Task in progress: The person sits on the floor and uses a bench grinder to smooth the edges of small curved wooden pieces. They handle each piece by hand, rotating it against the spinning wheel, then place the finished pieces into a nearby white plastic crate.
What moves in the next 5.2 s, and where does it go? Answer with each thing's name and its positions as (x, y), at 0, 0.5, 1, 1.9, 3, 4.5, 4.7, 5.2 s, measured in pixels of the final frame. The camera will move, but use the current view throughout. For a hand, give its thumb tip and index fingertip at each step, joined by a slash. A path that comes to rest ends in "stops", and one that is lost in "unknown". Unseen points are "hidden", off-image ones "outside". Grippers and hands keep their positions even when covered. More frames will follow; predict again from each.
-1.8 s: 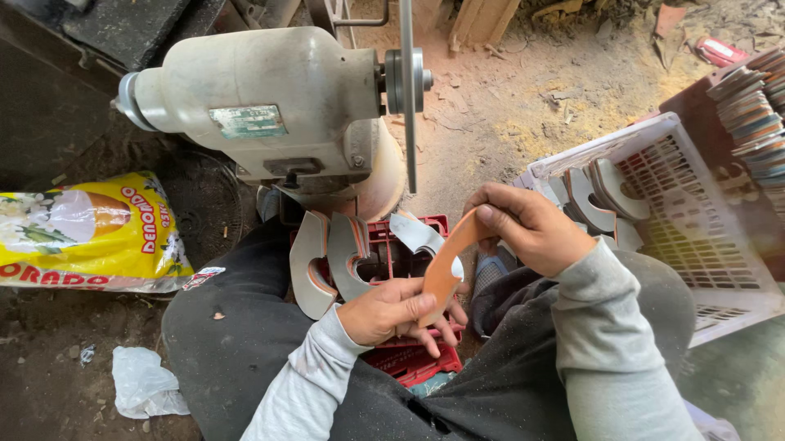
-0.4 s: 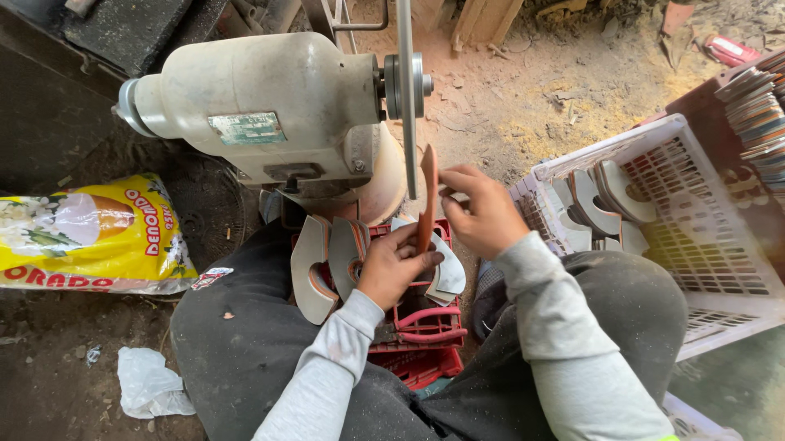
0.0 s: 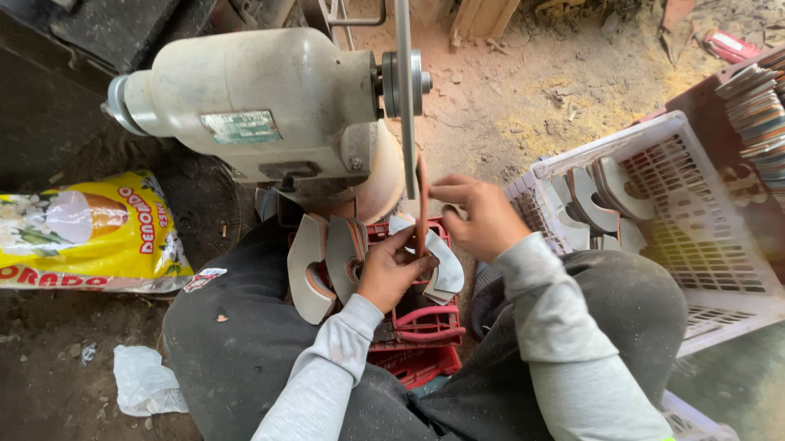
orange curved piece: (422, 203) (419, 181) (438, 231) (422, 206) (425, 194) (419, 195) (420, 221) (422, 203)
left hand: (436, 261)/(426, 228) (436, 229)/(438, 215) (437, 280)/(422, 245) (431, 254)/(436, 237) (443, 252)/(437, 218) (433, 246)/(439, 229) (438, 274)/(437, 245) (441, 241)/(440, 223)
right hand: (450, 212)/(429, 189) (441, 183)/(421, 150) (459, 231)/(437, 221) (449, 209)/(427, 170) (441, 206)/(426, 170) (445, 204)/(419, 173) (452, 226)/(424, 202) (444, 187)/(422, 168)

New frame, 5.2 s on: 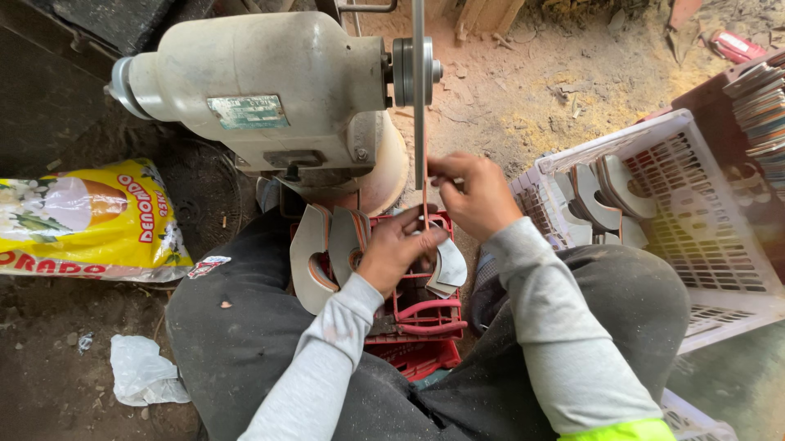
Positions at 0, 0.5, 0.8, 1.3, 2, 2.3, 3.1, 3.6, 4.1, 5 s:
orange curved piece: (426, 196) (426, 227) (452, 225) (438, 189) (443, 219) (428, 180) (442, 202) (423, 176) (445, 236) (434, 183)
left hand: (444, 235)/(442, 217) (447, 285)/(410, 244) (462, 296)/(453, 250) (446, 249)/(445, 218) (428, 270)/(423, 232) (439, 231)/(440, 207) (439, 262)/(433, 223) (436, 229)/(438, 226) (463, 300)/(444, 279) (435, 234)/(435, 213)
right hand: (448, 180)/(426, 161) (463, 236)/(442, 225) (460, 223)/(444, 211) (448, 185)/(435, 166) (478, 214)/(447, 206) (448, 174)/(432, 148) (460, 202)/(443, 188) (445, 189)/(426, 153) (463, 274)/(448, 230) (458, 182)/(438, 167)

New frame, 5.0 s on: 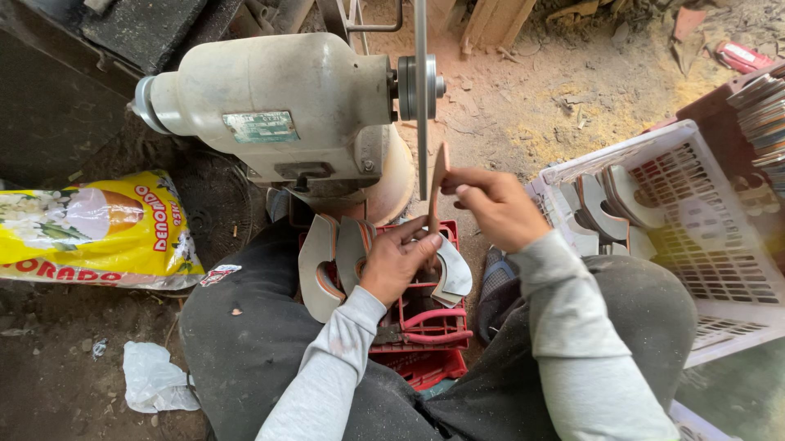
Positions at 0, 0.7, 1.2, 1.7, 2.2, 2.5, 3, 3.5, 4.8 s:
orange curved piece: (437, 190) (427, 221) (425, 204) (431, 222) (425, 219) (429, 229) (428, 209) (465, 251) (423, 190)
left hand: (438, 239)/(438, 219) (432, 266)/(430, 246) (424, 234)/(432, 222) (437, 272)/(428, 246) (425, 243)/(436, 234) (435, 272)/(438, 253) (431, 250)/(429, 230) (429, 278)/(429, 236) (434, 238)/(437, 218)
right hand: (460, 189)/(440, 174) (459, 228)/(430, 223) (451, 195)/(426, 171) (468, 217)/(441, 214) (444, 205)/(425, 185) (455, 237)/(435, 225) (448, 199)/(434, 183) (468, 228)/(454, 216) (445, 192)/(425, 161)

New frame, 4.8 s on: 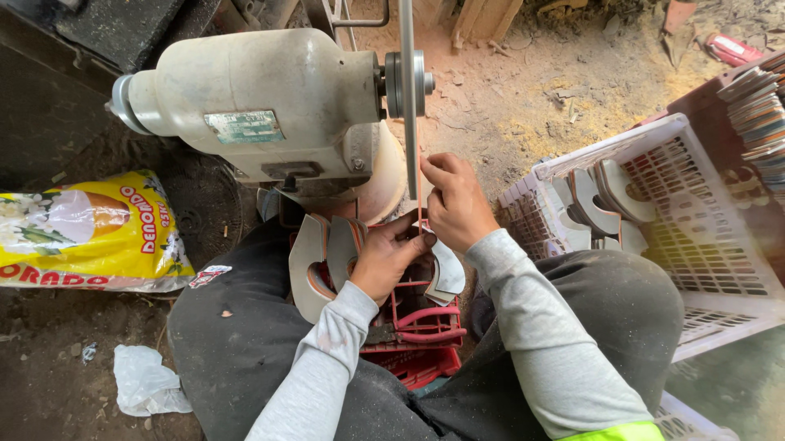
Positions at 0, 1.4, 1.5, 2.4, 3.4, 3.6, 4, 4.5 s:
orange curved piece: (420, 190) (437, 241) (438, 236) (440, 211) (450, 247) (447, 242) (425, 240) (447, 255)
gray curved piece: (339, 254) (339, 254) (339, 254) (339, 254) (339, 254) (339, 254) (339, 254) (326, 265)
left hand: (430, 238)/(433, 218) (414, 291)/(412, 257) (409, 286)/(409, 250) (453, 271)/(451, 244) (456, 308)/(443, 284) (463, 320)/(442, 306) (398, 268)/(392, 262) (330, 231)/(326, 231)
right hand: (441, 192)/(421, 160) (464, 257)/(441, 245) (469, 250)/(450, 242) (459, 209)/(442, 192) (458, 248)/(453, 227) (448, 239)/(448, 225) (431, 243)/(436, 227) (358, 325)/(353, 286)

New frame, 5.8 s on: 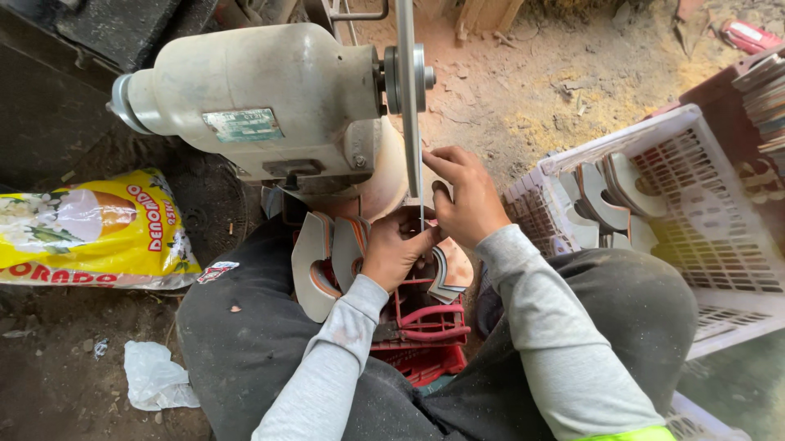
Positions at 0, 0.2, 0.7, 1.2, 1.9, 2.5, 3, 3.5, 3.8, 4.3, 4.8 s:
gray curved piece: (421, 196) (420, 200) (452, 223) (422, 206) (419, 181) (430, 201) (422, 191) (439, 213) (425, 182) (444, 246) (454, 245)
left hand: (441, 230)/(435, 221) (443, 231)/(436, 224) (447, 266)/(427, 230) (439, 251)/(436, 229) (436, 220)/(438, 213) (444, 253)/(438, 229) (434, 231)/(436, 236) (445, 266)/(438, 245) (436, 219)/(439, 225) (473, 308)/(448, 288) (456, 309)/(429, 228)
right hand: (442, 189)/(424, 156) (444, 188)/(421, 157) (462, 198)/(464, 191) (446, 194)/(423, 165) (443, 171)/(420, 142) (456, 197)/(440, 177) (444, 191)/(425, 159) (465, 210)/(444, 195) (448, 186)/(428, 152) (461, 280)/(436, 233) (477, 230)/(465, 209)

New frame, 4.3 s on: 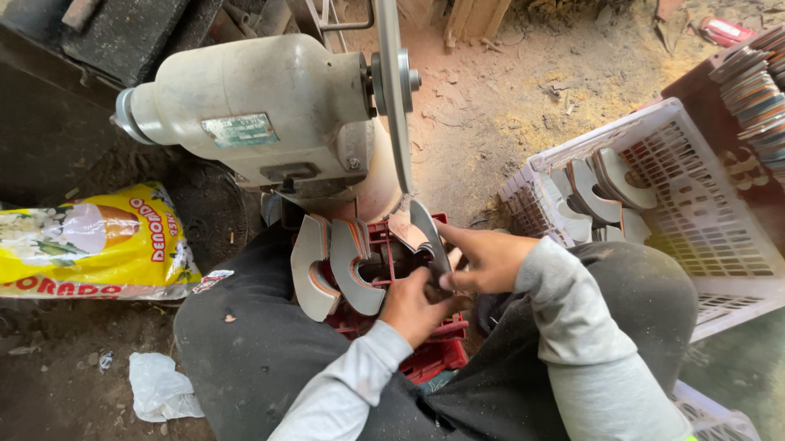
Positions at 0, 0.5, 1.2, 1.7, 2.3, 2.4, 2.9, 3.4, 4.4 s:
gray curved piece: (434, 245) (441, 244) (413, 199) (420, 228) (413, 208) (413, 218) (423, 219) (412, 206) (411, 199)
left hand: (467, 306)/(442, 288) (449, 307)/(420, 229) (433, 228)/(428, 203) (444, 284)/(408, 232) (432, 238)/(433, 213) (433, 249)/(431, 221) (447, 277)/(423, 228) (431, 240)/(432, 215) (432, 230)/(432, 202)
right hand: (453, 279)/(427, 234) (466, 229)/(454, 209) (437, 185)/(411, 148) (449, 222)/(436, 221) (433, 189)/(408, 163) (434, 198)/(411, 173) (451, 213)/(436, 203) (429, 189)/(409, 164) (430, 185)/(411, 163)

